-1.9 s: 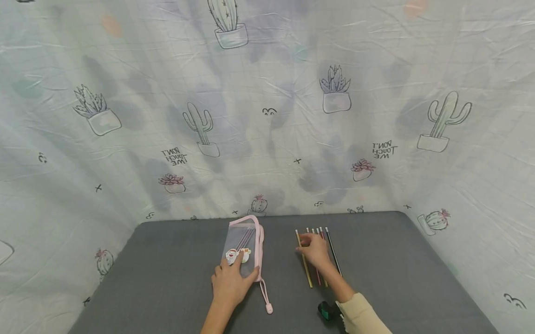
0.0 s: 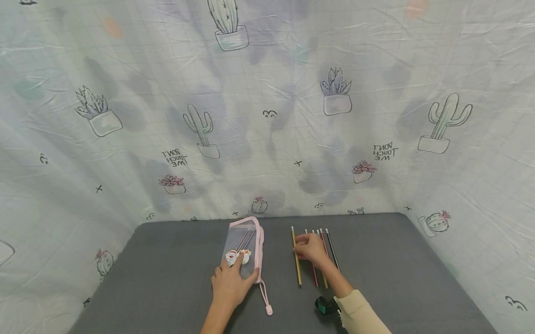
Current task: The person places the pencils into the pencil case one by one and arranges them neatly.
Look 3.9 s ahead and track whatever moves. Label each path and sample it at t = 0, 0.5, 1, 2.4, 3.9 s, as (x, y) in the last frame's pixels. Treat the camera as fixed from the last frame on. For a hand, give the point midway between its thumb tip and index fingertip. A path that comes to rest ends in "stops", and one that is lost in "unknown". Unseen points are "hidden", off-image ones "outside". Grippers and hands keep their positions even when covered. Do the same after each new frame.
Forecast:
yellow pencil: (296, 257) (289, 254) (281, 254) (264, 251) hidden
right hand: (293, 248) (286, 244) (278, 244) (263, 238) (257, 240)

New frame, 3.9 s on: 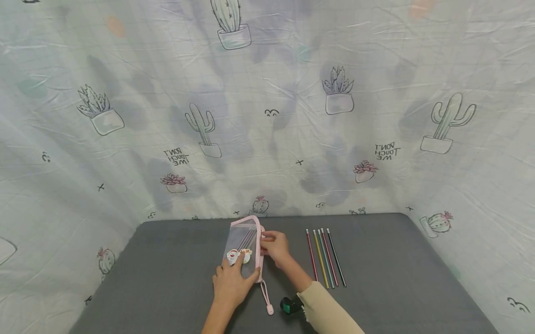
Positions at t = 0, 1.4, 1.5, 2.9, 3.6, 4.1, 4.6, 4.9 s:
red pencil: (313, 259) (313, 259) (313, 259) (306, 260) (303, 259) (301, 255) (296, 253) (290, 252)
right hand: (258, 240) (294, 239) (298, 239) (300, 253) (299, 251) (298, 247) (292, 244) (287, 242)

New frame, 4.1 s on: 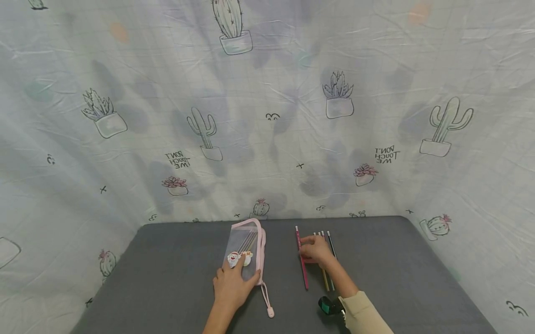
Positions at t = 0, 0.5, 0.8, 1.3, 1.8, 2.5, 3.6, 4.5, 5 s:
red pencil: (302, 258) (297, 255) (291, 254) (279, 253) (270, 253) (264, 252) hidden hidden hidden
right hand: (298, 250) (293, 246) (287, 245) (275, 246) (267, 243) (262, 241) (254, 243) (271, 242) (288, 241)

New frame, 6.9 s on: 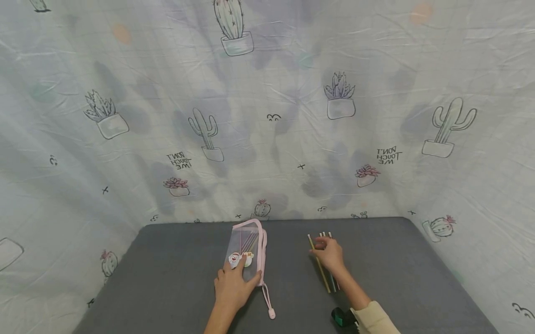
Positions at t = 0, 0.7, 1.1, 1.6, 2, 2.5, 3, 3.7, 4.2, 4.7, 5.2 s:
yellow pencil: (319, 263) (315, 265) (312, 265) (307, 264) (301, 263) (289, 259) (281, 256) (270, 254) (266, 253) (259, 253) (255, 256)
right hand: (312, 248) (308, 256) (307, 255) (303, 253) (298, 251) (287, 247) (277, 243) (268, 241) (265, 240) (260, 242) (257, 242)

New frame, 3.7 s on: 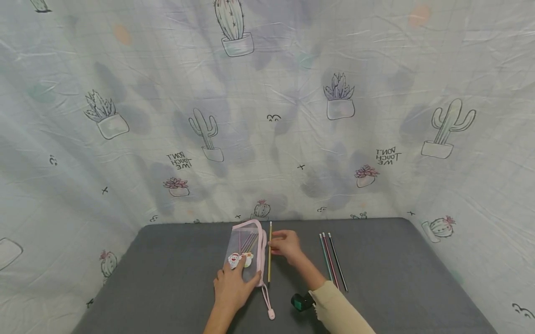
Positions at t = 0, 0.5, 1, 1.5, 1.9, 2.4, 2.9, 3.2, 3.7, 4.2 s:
yellow pencil: (270, 254) (266, 253) (259, 254) (254, 256) hidden hidden hidden hidden hidden hidden
right hand: (267, 241) (264, 240) (260, 243) (257, 242) (256, 243) (265, 244) (279, 245) (290, 244) (307, 243) (321, 244)

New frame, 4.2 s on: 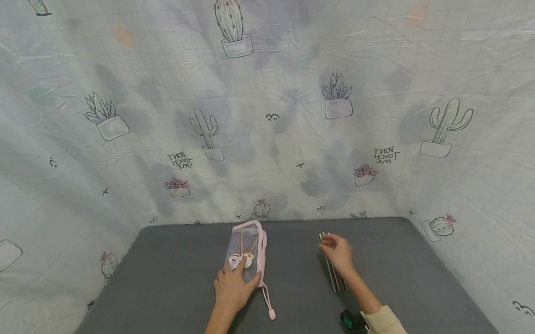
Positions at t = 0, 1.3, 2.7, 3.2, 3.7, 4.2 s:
teal pencil: (327, 263) (323, 265) (314, 266) (308, 265) (299, 263) (288, 260)
right hand: (321, 244) (316, 252) (310, 255) (305, 252) (295, 249) (285, 246)

